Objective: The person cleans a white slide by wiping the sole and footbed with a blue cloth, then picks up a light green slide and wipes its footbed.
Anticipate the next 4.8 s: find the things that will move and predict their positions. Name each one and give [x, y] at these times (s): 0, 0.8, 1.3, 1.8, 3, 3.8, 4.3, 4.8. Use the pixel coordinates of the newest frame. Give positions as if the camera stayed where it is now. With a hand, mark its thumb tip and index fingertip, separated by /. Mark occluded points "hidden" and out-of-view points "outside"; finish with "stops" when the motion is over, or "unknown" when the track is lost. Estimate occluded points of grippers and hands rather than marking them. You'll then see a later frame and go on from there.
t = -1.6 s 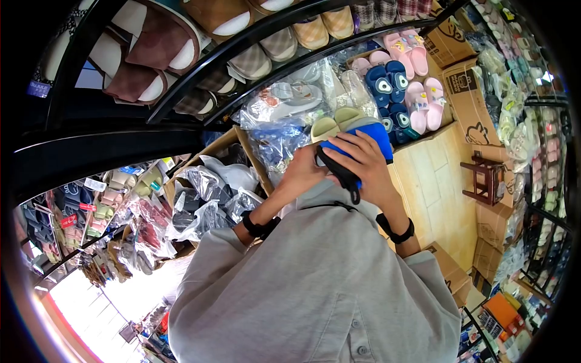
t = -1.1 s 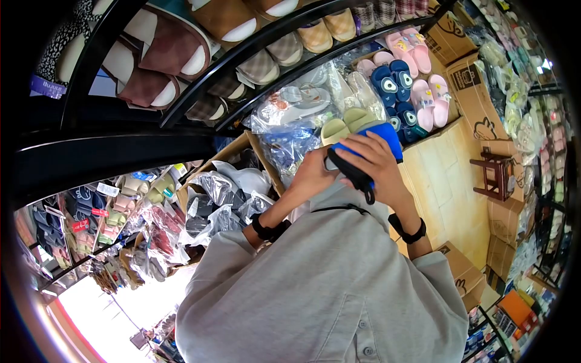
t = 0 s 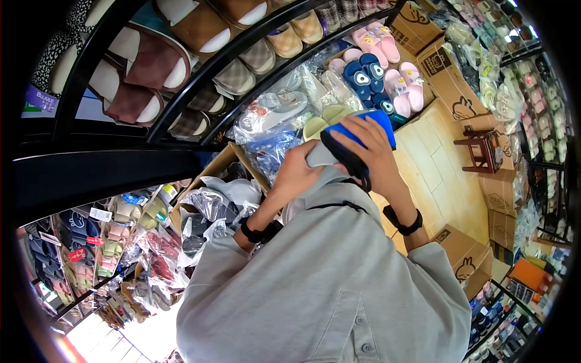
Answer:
pair of pale grey-white slides: [330, 151] [320, 136] [329, 142] stops
left hand: [323, 161]/[324, 143] [307, 145]/[306, 129] [316, 151]/[319, 134] [318, 154]/[318, 134] [325, 153]/[323, 135] stops
right hand: [335, 164]/[332, 130] [345, 161]/[344, 126] [346, 157]/[353, 123] [340, 164]/[344, 131] [336, 170]/[334, 142] [338, 168]/[335, 140] [338, 167]/[335, 139] [334, 164]/[332, 135]

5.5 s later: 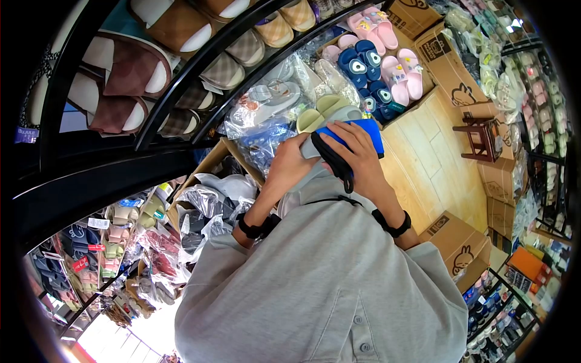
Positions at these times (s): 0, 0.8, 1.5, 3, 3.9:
pair of pale grey-white slides: [323, 143] [323, 141] [324, 139] [337, 143] [337, 145]
blue and black cleaning cloth mitt: [349, 143] [349, 141] [349, 138] [361, 148] [362, 148]
left hand: [318, 153]/[314, 135] [318, 153]/[314, 133] [320, 149]/[317, 130] [326, 156]/[328, 134] [330, 161]/[328, 137]

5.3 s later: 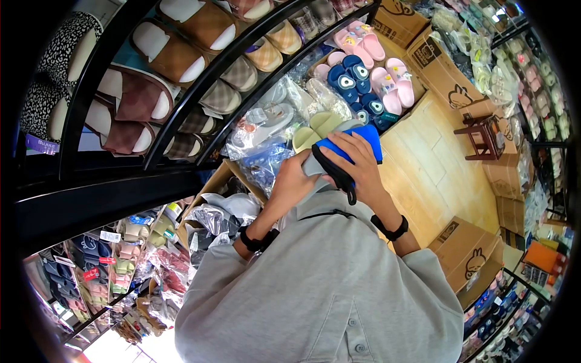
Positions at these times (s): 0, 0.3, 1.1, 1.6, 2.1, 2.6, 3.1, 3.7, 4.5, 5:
pair of pale grey-white slides: [325, 156] [324, 159] [327, 160] [322, 162] [318, 157] [313, 161] [314, 157] [316, 157] stops
blue and black cleaning cloth mitt: [348, 152] [349, 151] [351, 161] [350, 158] [341, 159] [332, 162] [334, 155] [336, 151] stops
left hand: [319, 169]/[317, 150] [319, 170]/[316, 151] [319, 173]/[320, 153] [316, 173]/[318, 154] [310, 169]/[313, 150] [301, 174]/[305, 154] [304, 171]/[305, 149] [306, 172]/[305, 150] [307, 168]/[306, 148] [312, 166]/[311, 146]
right hand: [324, 176]/[321, 146] [327, 175]/[326, 146] [327, 193]/[320, 167] [327, 185]/[322, 158] [319, 185]/[309, 160] [313, 194]/[301, 170] [315, 185]/[302, 162] [318, 175]/[302, 150] [318, 176]/[307, 151] [320, 177]/[310, 152]

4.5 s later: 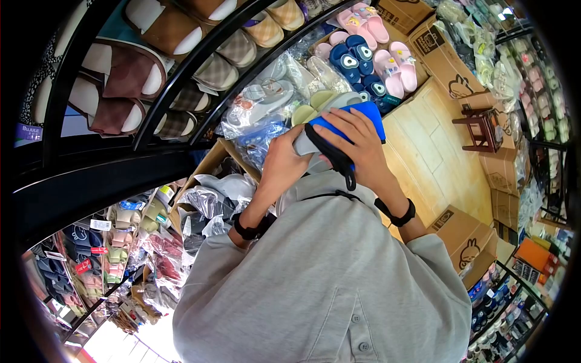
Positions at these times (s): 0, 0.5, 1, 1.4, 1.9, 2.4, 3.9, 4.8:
right hand: [324, 155]/[314, 126] [325, 155]/[317, 128] [325, 158]/[314, 132] [324, 158]/[315, 131] [321, 156]/[316, 126] [320, 154]/[313, 124] [321, 141]/[318, 112] [321, 140]/[317, 111]

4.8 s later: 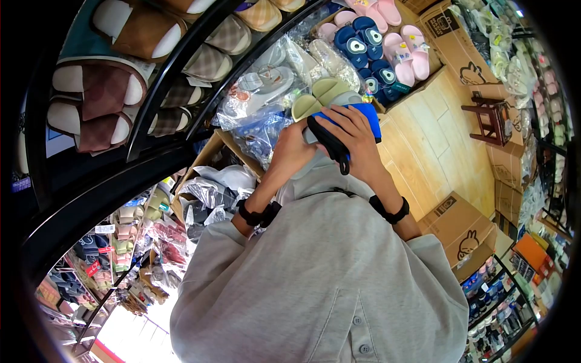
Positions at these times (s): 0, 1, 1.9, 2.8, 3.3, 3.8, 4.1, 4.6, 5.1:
pair of pale grey-white slides: [325, 128] [315, 118] [311, 123] [317, 127] [319, 129] [319, 132] [320, 134] [314, 136] [313, 136]
blue and black cleaning cloth mitt: [345, 126] [337, 116] [337, 110] [347, 128] [353, 139] [353, 149] [349, 155] [344, 155] [347, 149]
left hand: [316, 139]/[316, 118] [307, 133]/[305, 111] [303, 139]/[300, 114] [304, 143]/[305, 119] [309, 144]/[309, 121] [308, 148]/[308, 122] [306, 153]/[305, 127] stops
right hand: [321, 145]/[318, 114] [319, 147]/[304, 118] [315, 138]/[302, 103] [323, 161]/[311, 127] [325, 169]/[320, 133] [324, 179]/[318, 145] [323, 186]/[311, 158] [318, 180]/[306, 150] [322, 174]/[313, 142]

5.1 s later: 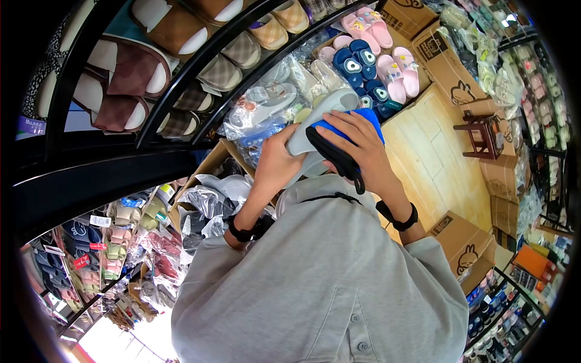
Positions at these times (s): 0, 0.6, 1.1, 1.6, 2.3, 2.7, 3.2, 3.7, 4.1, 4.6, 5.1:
blue and black cleaning cloth mitt: [346, 135] [347, 130] [348, 126] [349, 127] [349, 128] [351, 128] [347, 118] [340, 111] [341, 114] [342, 118] [344, 123]
left hand: [307, 142]/[307, 126] [309, 142]/[307, 124] [312, 137]/[312, 122] [310, 134]/[309, 119] [314, 139]/[314, 123] [317, 137]/[316, 123] [316, 130]/[316, 119] [308, 131]/[306, 117] [310, 131]/[309, 117] [311, 136]/[309, 120] [312, 140]/[310, 124]

